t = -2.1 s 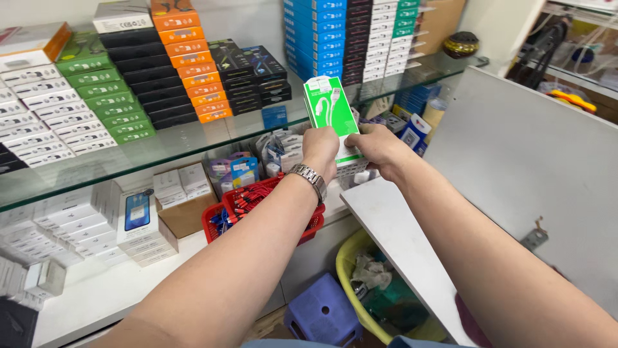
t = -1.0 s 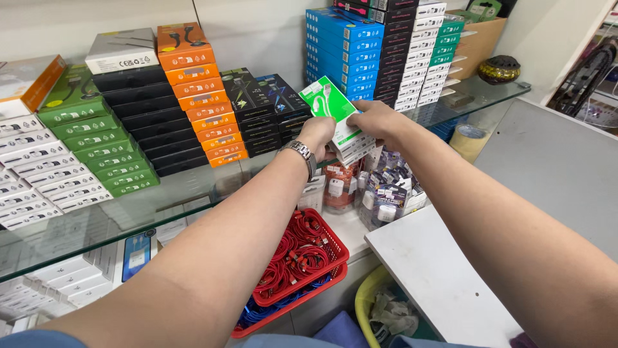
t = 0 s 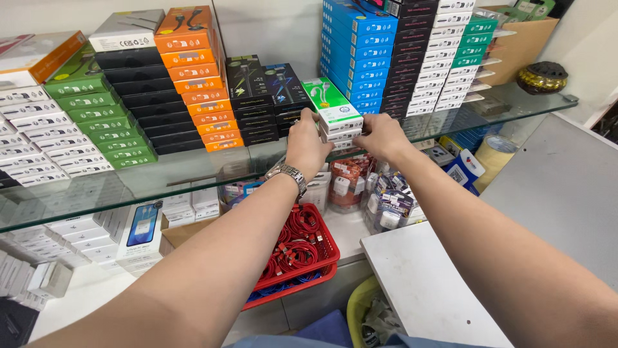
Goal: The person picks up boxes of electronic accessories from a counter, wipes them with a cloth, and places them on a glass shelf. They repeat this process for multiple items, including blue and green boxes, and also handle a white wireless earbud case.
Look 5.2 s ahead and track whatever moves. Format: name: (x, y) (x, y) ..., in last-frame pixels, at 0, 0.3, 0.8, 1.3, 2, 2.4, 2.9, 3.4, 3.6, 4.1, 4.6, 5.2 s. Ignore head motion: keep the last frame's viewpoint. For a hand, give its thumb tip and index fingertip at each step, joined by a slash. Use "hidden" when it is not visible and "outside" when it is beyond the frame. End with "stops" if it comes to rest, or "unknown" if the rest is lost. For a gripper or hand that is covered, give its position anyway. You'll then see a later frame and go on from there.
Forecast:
bunch of green and white cable boxes: (333, 112) (332, 103) (329, 99) (325, 98) (320, 116) stops
bunch of cable boxes with white and red top: hidden hidden hidden hidden outside outside outside outside outside outside (408, 262) (339, 112)
left hand: (334, 145)/(318, 120) (331, 135)/(322, 115) (325, 136)/(327, 127) (335, 130)/(330, 132) (406, 194)/(405, 195) (486, 305)/(487, 306) outside outside outside outside (393, 242)/(381, 241) (328, 127)/(322, 122)
right hand: (354, 141)/(356, 126) (353, 132)/(357, 127) (340, 134)/(339, 129) (348, 129)/(343, 126) (428, 204)/(420, 202) (505, 329)/(494, 321) outside outside outside outside (439, 282)/(421, 275) (361, 142)/(356, 130)

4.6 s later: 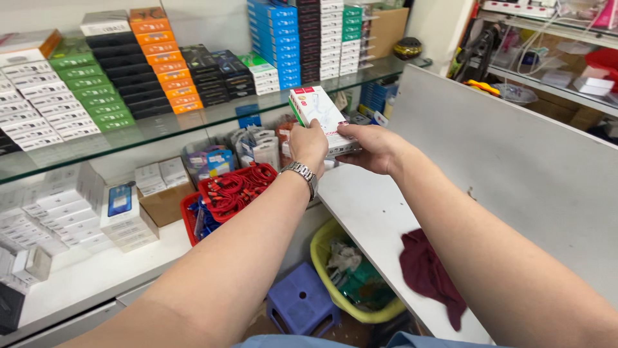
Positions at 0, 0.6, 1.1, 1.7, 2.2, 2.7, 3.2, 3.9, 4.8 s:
bunch of cable boxes with white and red top: (322, 120) (267, 51) (261, 43) (254, 34) (254, 48) stops
bunch of green and white cable boxes: outside outside outside outside outside outside outside (570, 312) (591, 242)
left hand: (315, 120)/(311, 129) (266, 68)/(262, 70) (268, 64)/(252, 59) (260, 63)/(259, 70) (272, 74)/(273, 79) (335, 111)/(336, 115) (419, 171)/(421, 176) (515, 293)/(504, 297) (492, 226)/(493, 226)
right hand: (340, 126)/(333, 133) (288, 73)/(285, 69) (273, 53)/(275, 56) (276, 48)/(271, 60) (285, 50)/(277, 66) (347, 102)/(340, 112) (430, 170)/(424, 173) (555, 304)/(564, 317) (522, 243)/(518, 246)

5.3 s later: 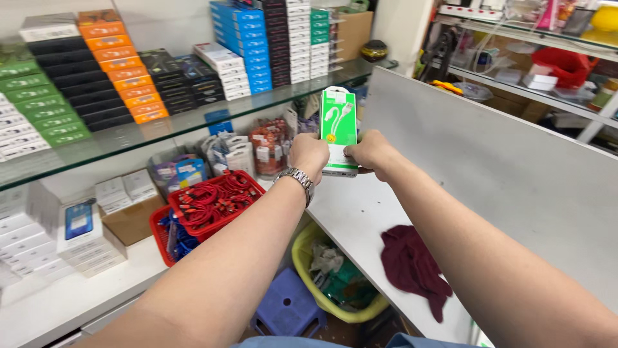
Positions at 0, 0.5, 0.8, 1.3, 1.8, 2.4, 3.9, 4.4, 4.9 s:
bunch of green and white cable boxes: (339, 131) (247, 76) (234, 50) (222, 44) (223, 42) (219, 40) (219, 45) stops
bunch of green and white cable boxes: (567, 321) (567, 321) (567, 321) (567, 321) (567, 321) (567, 321) (567, 321) (567, 321) (543, 308)
left hand: (322, 144)/(325, 141) (244, 95)/(235, 90) (227, 64)/(218, 64) (213, 49)/(209, 55) (223, 58)/(217, 57) (221, 53)/(216, 56) (357, 158)/(364, 158) (462, 235)/(458, 235) (469, 293)/(461, 300)
right hand: (344, 150)/(346, 152) (267, 98)/(268, 88) (248, 63)/(249, 63) (237, 56)/(242, 51) (235, 53)/(239, 62) (230, 60)/(226, 65) (376, 155)/(368, 152) (493, 230)/(481, 224) (507, 308)/(501, 314)

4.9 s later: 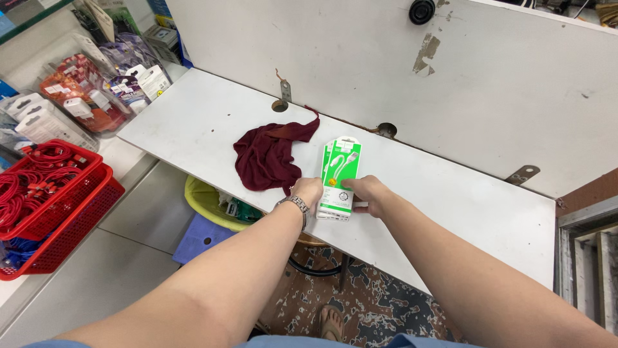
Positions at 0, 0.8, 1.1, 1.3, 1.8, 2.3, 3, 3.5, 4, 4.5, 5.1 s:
bunch of green and white cable boxes: (338, 178) (251, 102) (125, 71) (31, 52) outside outside outside outside outside outside outside
left hand: (320, 180)/(319, 188) (243, 115)/(240, 108) (132, 94)/(141, 87) (59, 80)/(71, 75) outside outside outside outside outside outside outside
right hand: (343, 183)/(345, 189) (267, 117)/(265, 115) (160, 89)/(157, 87) (83, 77)/(78, 72) outside outside outside outside outside outside outside

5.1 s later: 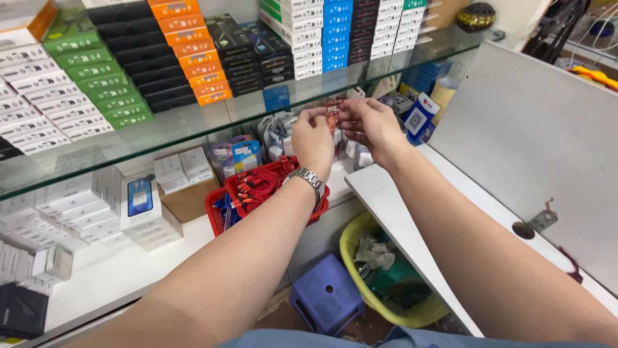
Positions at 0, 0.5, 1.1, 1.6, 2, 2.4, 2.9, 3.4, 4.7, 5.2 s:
left hand: (319, 115)/(323, 113) (320, 135)/(327, 131) (335, 138)/(342, 132) (372, 158)/(377, 151) (352, 188)/(357, 180) (289, 255)/(298, 241) (320, 225)/(328, 210) (476, 163)/(473, 159) (548, 9)/(543, 10) outside
right hand: (352, 104)/(346, 105) (351, 127)/(342, 127) (376, 135)/(367, 137) (413, 158)/(403, 159) (408, 181)/(398, 181) (340, 237)/(330, 233) (370, 221)/(362, 222) (509, 163)/(501, 148) (554, 14)/(547, 14) outside

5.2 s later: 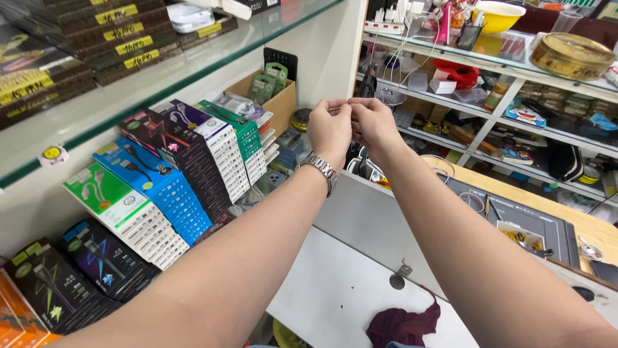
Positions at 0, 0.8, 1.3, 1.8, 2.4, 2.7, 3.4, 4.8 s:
long white and red cable box: (227, 7) (227, 7) outside outside outside (252, 4) (288, 43) (290, 87)
flat black and gold box: (205, 32) (205, 32) (205, 32) (205, 32) (205, 32) (203, 32) (198, 34) (243, 12)
white earbud case: (189, 15) (189, 15) (189, 15) (189, 15) (189, 15) (189, 15) (193, 25) (272, 5)
left hand: (347, 106)/(347, 105) (244, 17)/(224, 16) (219, 23)/(212, 30) (252, 21)/(252, 29) (241, 10)/(238, 9) (234, 24)/(234, 28) (276, 44)/(227, 21) (279, 83)/(283, 91)
right hand: (353, 106)/(350, 103) (251, 21)/(267, 23) (217, 16)/(253, 5) (274, 12)/outside (294, 26)/(286, 31) (285, 31)/(280, 47) (203, 17)/(211, 11) outside/(285, 5)

